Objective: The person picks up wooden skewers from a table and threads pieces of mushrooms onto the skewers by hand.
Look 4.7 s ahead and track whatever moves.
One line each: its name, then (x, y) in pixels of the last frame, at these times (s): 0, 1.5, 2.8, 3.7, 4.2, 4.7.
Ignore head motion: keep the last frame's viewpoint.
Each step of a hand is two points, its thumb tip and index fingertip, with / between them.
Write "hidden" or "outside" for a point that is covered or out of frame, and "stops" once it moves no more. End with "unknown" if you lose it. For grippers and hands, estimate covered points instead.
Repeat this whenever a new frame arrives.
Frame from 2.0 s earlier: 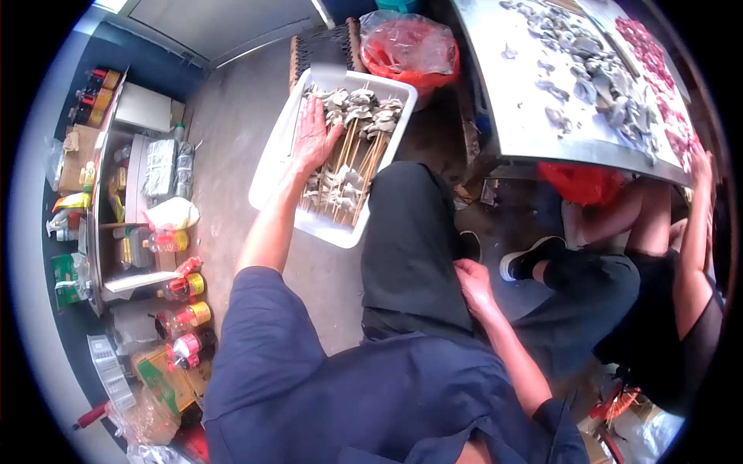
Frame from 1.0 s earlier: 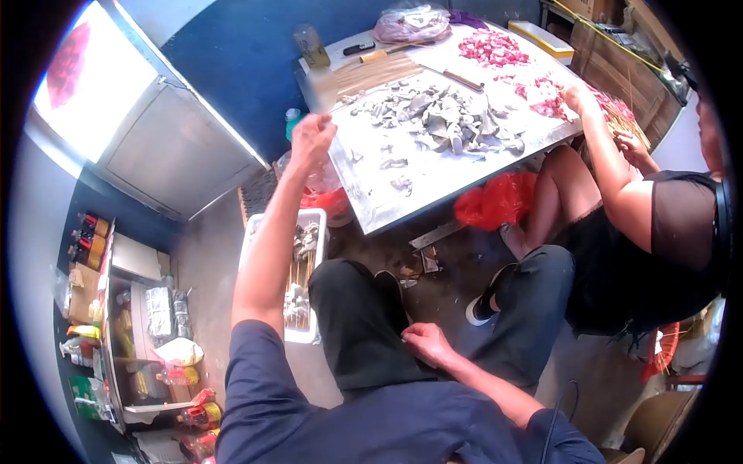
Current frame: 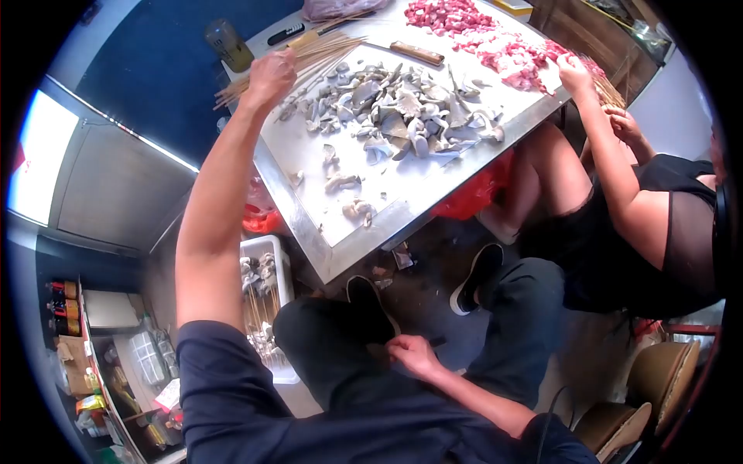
bunch of wooden skewers: (284, 67) (367, 298) (392, 313) (473, 210) (458, 215) (448, 216)
gray oyster mushroom piece: hidden hidden hidden hidden (354, 121) (385, 139)
left hand: (285, 65)/(288, 66) (407, 313)/(424, 333) (413, 306)/(418, 338) (399, 136)/(409, 129) (371, 126)/(362, 119) (371, 139)/(368, 140)
right hand: (392, 348)/(388, 347) (440, 331)/(434, 322) (418, 346)/(415, 353) (466, 248)/(467, 242) (449, 253)/(455, 248) (438, 253)/(439, 263)

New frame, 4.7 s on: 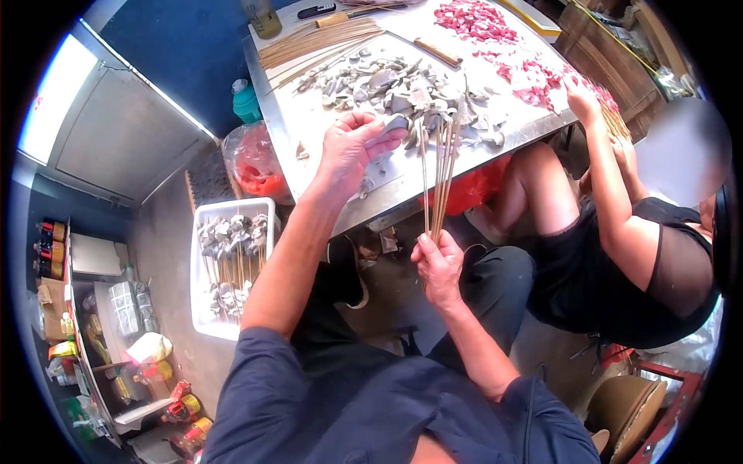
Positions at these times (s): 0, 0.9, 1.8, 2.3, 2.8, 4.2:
gray oyster mushroom piece: (395, 123) (386, 124) (375, 118) (377, 119) (382, 126) (382, 182)
left hand: (382, 120)/(379, 121) (379, 125)/(371, 123) (367, 120)/(361, 119) (363, 115)/(362, 115) (371, 120)/(367, 123) (366, 130)/(364, 121)

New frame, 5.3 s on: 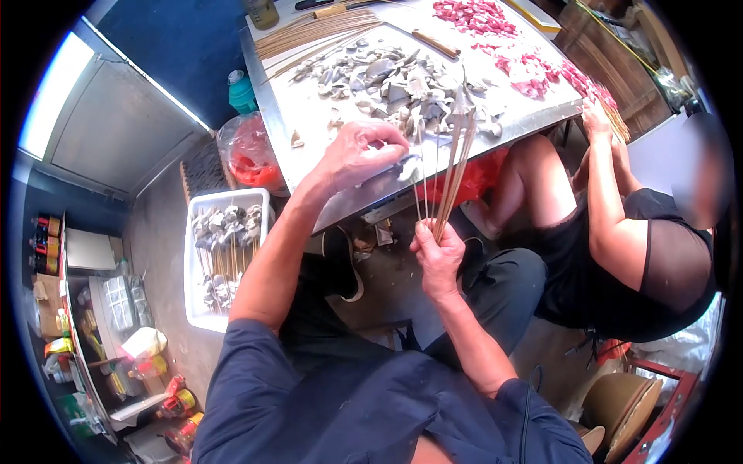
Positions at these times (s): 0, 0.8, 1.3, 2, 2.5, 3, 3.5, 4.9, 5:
bunch of wooden skewers: (445, 195) (460, 196) (444, 193) (451, 194) (459, 194) (461, 196) (452, 193) stops
gray oyster mushroom piece: (409, 169) (423, 169) (399, 172) (406, 170) (423, 163) (429, 166) (420, 163) (408, 169) (406, 168)
gray oyster mushroom piece: (406, 159) (422, 158) (398, 163) (404, 159) (421, 154) (428, 157) (417, 154) (406, 159) (403, 158)
gray oyster mushroom piece: hidden (396, 99) (387, 111) (399, 153) (418, 147) (426, 151) (415, 149) (403, 153) (400, 152)
left hand: (395, 149)/(400, 148) (390, 101)/(392, 97) (381, 98)/(389, 100) (406, 135)/(401, 133) (390, 119)/(395, 106) (389, 104)/(392, 100) (324, 92)/(325, 82) (390, 97)/(386, 90) (391, 101)/(387, 95)

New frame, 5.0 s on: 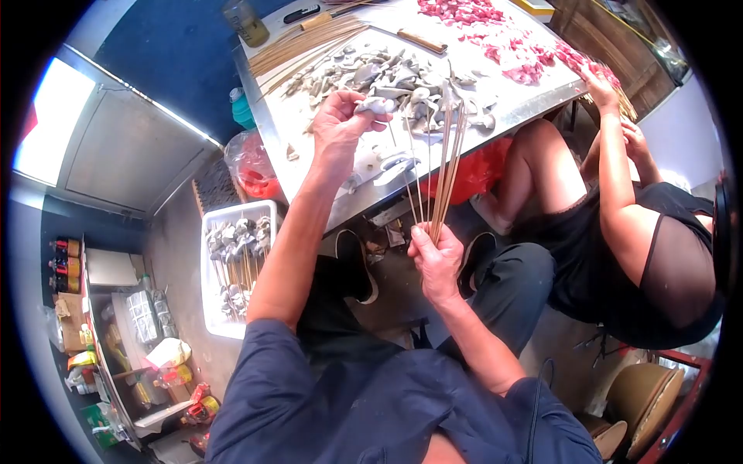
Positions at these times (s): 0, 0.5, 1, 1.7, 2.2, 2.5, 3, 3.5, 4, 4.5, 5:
bunch of wooden skewers: (440, 193) (436, 195) (436, 194) (436, 195) (445, 196) (459, 190) (460, 191) (460, 192) (450, 194) (442, 195) (438, 195)
gray oyster mushroom piece: (396, 171) (389, 175) (389, 175) (390, 176) (401, 175) (420, 165) (419, 166) (418, 167) (406, 172) (396, 176) (392, 178)
gray oyster mushroom piece: (392, 161) (387, 165) (389, 165) (390, 166) (401, 164) (419, 157) (419, 157) (419, 157) (406, 162) (396, 167) (392, 168)
gray oyster mushroom piece: (389, 155) (383, 158) (384, 158) (385, 158) (396, 158) (416, 151) (417, 151) (417, 150) (404, 155) (394, 160) (389, 162)
pale oyster mushroom piece: (375, 106) (370, 108) (373, 110) (377, 108) (392, 146) (416, 142) (416, 142) (416, 142) (402, 148) (391, 152) (387, 155)
gray oyster mushroom piece: hidden hidden hidden hidden hidden hidden hidden (395, 111) (375, 108) (381, 115) (387, 117)
left hand: (371, 106)/(367, 101) (369, 110)/(365, 100) (373, 112)/(366, 105) (364, 107)/(366, 103) (393, 137)/(394, 135) (393, 120)/(398, 114) (397, 113)/(398, 110) (395, 119)/(397, 115) (378, 116)/(379, 108) (370, 105)/(380, 105) (373, 108)/(380, 106)
right hand: (416, 229)/(416, 231) (412, 231)/(411, 233) (414, 229)/(412, 233) (414, 229)/(412, 231) (420, 228)/(418, 231) (430, 222)/(429, 223) unknown

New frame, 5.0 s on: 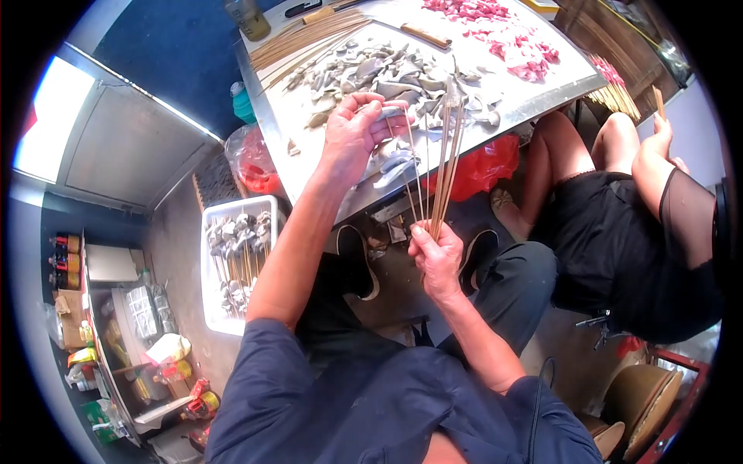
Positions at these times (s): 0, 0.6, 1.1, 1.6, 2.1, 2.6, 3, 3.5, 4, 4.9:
bunch of wooden skewers: (441, 193) hidden hidden hidden (442, 191) (442, 191) (442, 191) (441, 191) (448, 188) (468, 165)
gray oyster mushroom piece: (395, 174) hidden hidden hidden (396, 174) (395, 175) (395, 175) (395, 174) (402, 174) (428, 176)
gray oyster mushroom piece: (395, 165) hidden hidden hidden (396, 163) (394, 164) (394, 164) (394, 164) (403, 163) (430, 164)
gray oyster mushroom piece: (392, 158) hidden hidden hidden (393, 156) (391, 157) (390, 157) (390, 157) (399, 156) (428, 154)
pale oyster mushroom piece: (390, 151) hidden hidden hidden (389, 149) (388, 149) (388, 150) (387, 151) (396, 149) (426, 142)
gray oyster mushroom piece: (391, 113) hidden hidden hidden (388, 142) (387, 143) (387, 143) (386, 144) (394, 142) (425, 133)
gray oyster mushroom piece: hidden hidden (370, 70) (362, 99) (378, 112) (378, 116) (383, 119) (383, 120) (396, 131) (425, 124)
left hand: (376, 103)/(384, 101) (352, 72)/(352, 67) (373, 70)/(372, 59) (364, 86)/(363, 77) (370, 100)/(373, 100) (373, 102)/(376, 104) (380, 108)/(383, 111) (377, 104)/(381, 107) (399, 131)/(396, 132) (365, 112)/(373, 115)

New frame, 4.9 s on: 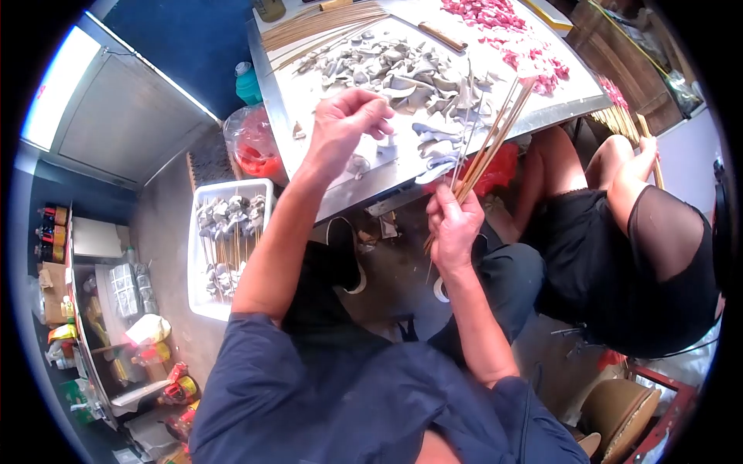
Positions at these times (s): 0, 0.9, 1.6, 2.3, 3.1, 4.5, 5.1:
bunch of wooden skewers: (476, 166) (463, 182) (450, 181) (448, 182) (461, 189) (449, 186) (449, 186)
gray oyster mushroom piece: (435, 173) (423, 201) (411, 208) (412, 209) (423, 208) (408, 213) (410, 212)
gray oyster mushroom piece: (439, 161) (427, 191) (414, 197) (415, 197) (427, 198) (411, 202) (412, 202)
gray oyster mushroom piece: (438, 151) (425, 182) (413, 187) (413, 188) (425, 188) (408, 193) (411, 192)
pale oyster mushroom piece: (437, 139) (425, 175) (410, 179) (410, 180) (422, 180) (405, 185) (408, 184)
gray oyster mushroom piece: (437, 130) (424, 169) (408, 172) (408, 173) (421, 173) (403, 177) (406, 176)
gray oyster mushroom piece: (438, 122) (421, 163) (404, 166) (405, 167) (419, 167) (397, 170) (402, 168)
small oyster mushroom piece: hidden (393, 130) (408, 123) (416, 136) (432, 162) (414, 164) (416, 160)
gray oyster mushroom piece: hidden hidden hidden hidden hidden (399, 117) (412, 135)
left hand: (381, 102)/(388, 106) (399, 124)/(396, 123) (402, 114)/(403, 115) (410, 125)/(405, 127) (346, 92)/(349, 89) (396, 121)/(401, 109) (409, 135)/(412, 126)
right hand: (443, 186)/(439, 186) (434, 213)/(433, 214) (424, 217)/(422, 220) (424, 216)/(420, 218) (430, 214)/(428, 215) (419, 218)/(417, 222) (420, 217)/(418, 222)

